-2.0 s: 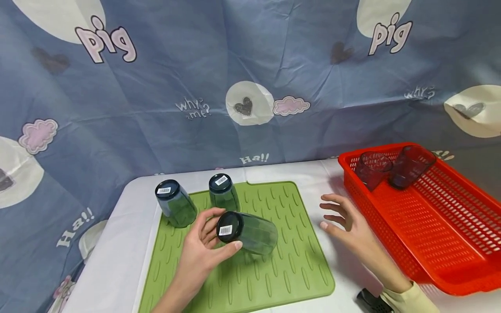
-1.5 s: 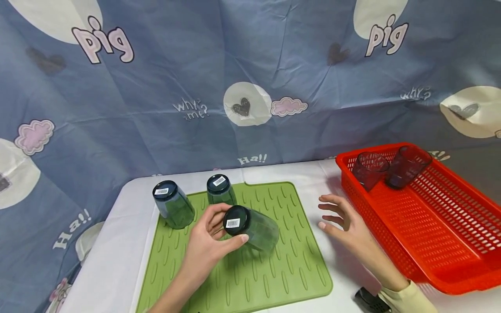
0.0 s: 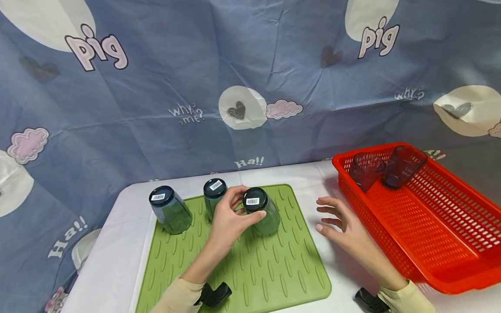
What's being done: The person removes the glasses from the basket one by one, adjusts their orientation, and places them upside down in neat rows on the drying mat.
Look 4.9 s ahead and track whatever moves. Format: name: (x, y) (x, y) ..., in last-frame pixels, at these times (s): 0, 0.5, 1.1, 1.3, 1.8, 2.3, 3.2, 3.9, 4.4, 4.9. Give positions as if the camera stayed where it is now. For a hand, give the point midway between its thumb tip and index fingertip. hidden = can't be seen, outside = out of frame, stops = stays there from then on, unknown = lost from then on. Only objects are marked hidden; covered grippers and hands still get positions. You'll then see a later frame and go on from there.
dark blue translucent glass: (261, 211) (266, 202) (274, 195) (274, 194) (278, 192) stops
left hand: (252, 200) (258, 192) (267, 184) (268, 182) (271, 180) (274, 180) (276, 179) (273, 179) (266, 183) (262, 191)

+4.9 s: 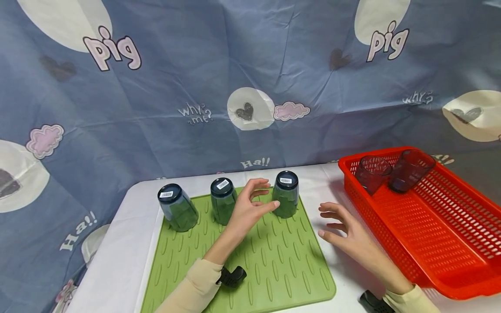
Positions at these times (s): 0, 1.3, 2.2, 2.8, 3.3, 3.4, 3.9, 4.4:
left hand: (269, 191) (248, 213) (232, 236) (232, 243) (233, 241) stops
right hand: (315, 218) (313, 219) (312, 218) (311, 222) (305, 222) (305, 222) (305, 227) (319, 227)

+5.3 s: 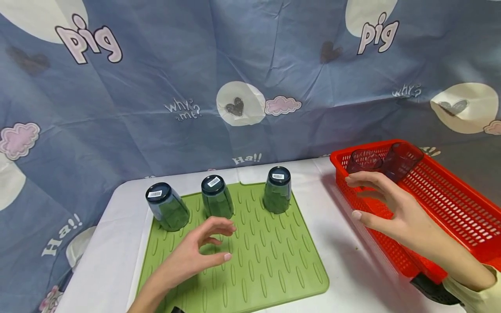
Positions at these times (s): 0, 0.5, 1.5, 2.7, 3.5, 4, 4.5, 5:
left hand: (227, 239) (228, 240) (229, 242) (229, 244) (230, 246) (230, 247) (230, 248) (223, 249)
right hand: (346, 197) (361, 182) (372, 163) (373, 156) (360, 157) (358, 160) stops

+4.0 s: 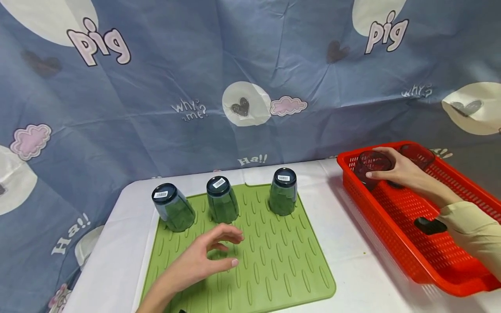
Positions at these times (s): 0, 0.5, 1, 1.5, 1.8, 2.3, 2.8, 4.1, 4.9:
dark blue translucent glass: (372, 170) (371, 169) (370, 168) (369, 169) (371, 169) (379, 164) (387, 163) (398, 154) (391, 157)
left hand: (235, 248) (234, 249) (227, 250) (224, 247) (222, 246) (220, 245) (220, 243) stops
right hand: (366, 161) (365, 161) (364, 162) (363, 162) (365, 161) (375, 155) (386, 151) (406, 141) (406, 146)

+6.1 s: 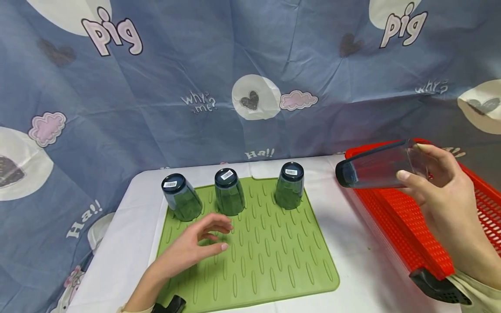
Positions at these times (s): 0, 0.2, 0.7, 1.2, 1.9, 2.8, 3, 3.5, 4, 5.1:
dark blue translucent glass: (379, 167) (373, 168) (365, 173) (358, 177) (341, 184) (328, 189) (323, 191) (311, 200) (302, 207) (284, 223)
left hand: (225, 234) (225, 234) (224, 233) (223, 233) (225, 230) (228, 226) (230, 228) (234, 229) (239, 230) (249, 233)
right hand: (403, 161) (398, 162) (390, 167) (382, 171) (363, 175) (348, 182) (344, 185) (332, 193) (324, 199) (304, 213)

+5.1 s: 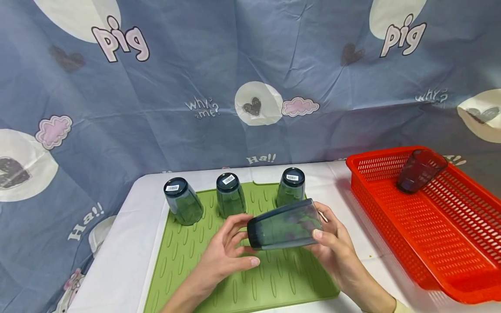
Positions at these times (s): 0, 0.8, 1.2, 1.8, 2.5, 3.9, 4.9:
dark blue translucent glass: (285, 227) (279, 233) (278, 234) (276, 233) (269, 232) (249, 231) (229, 232)
left hand: (250, 237) (253, 236) (254, 237) (251, 237) (241, 234) (225, 224) (213, 224)
right hand: (305, 217) (298, 225) (299, 226) (295, 226) (295, 222) (313, 208) (315, 207)

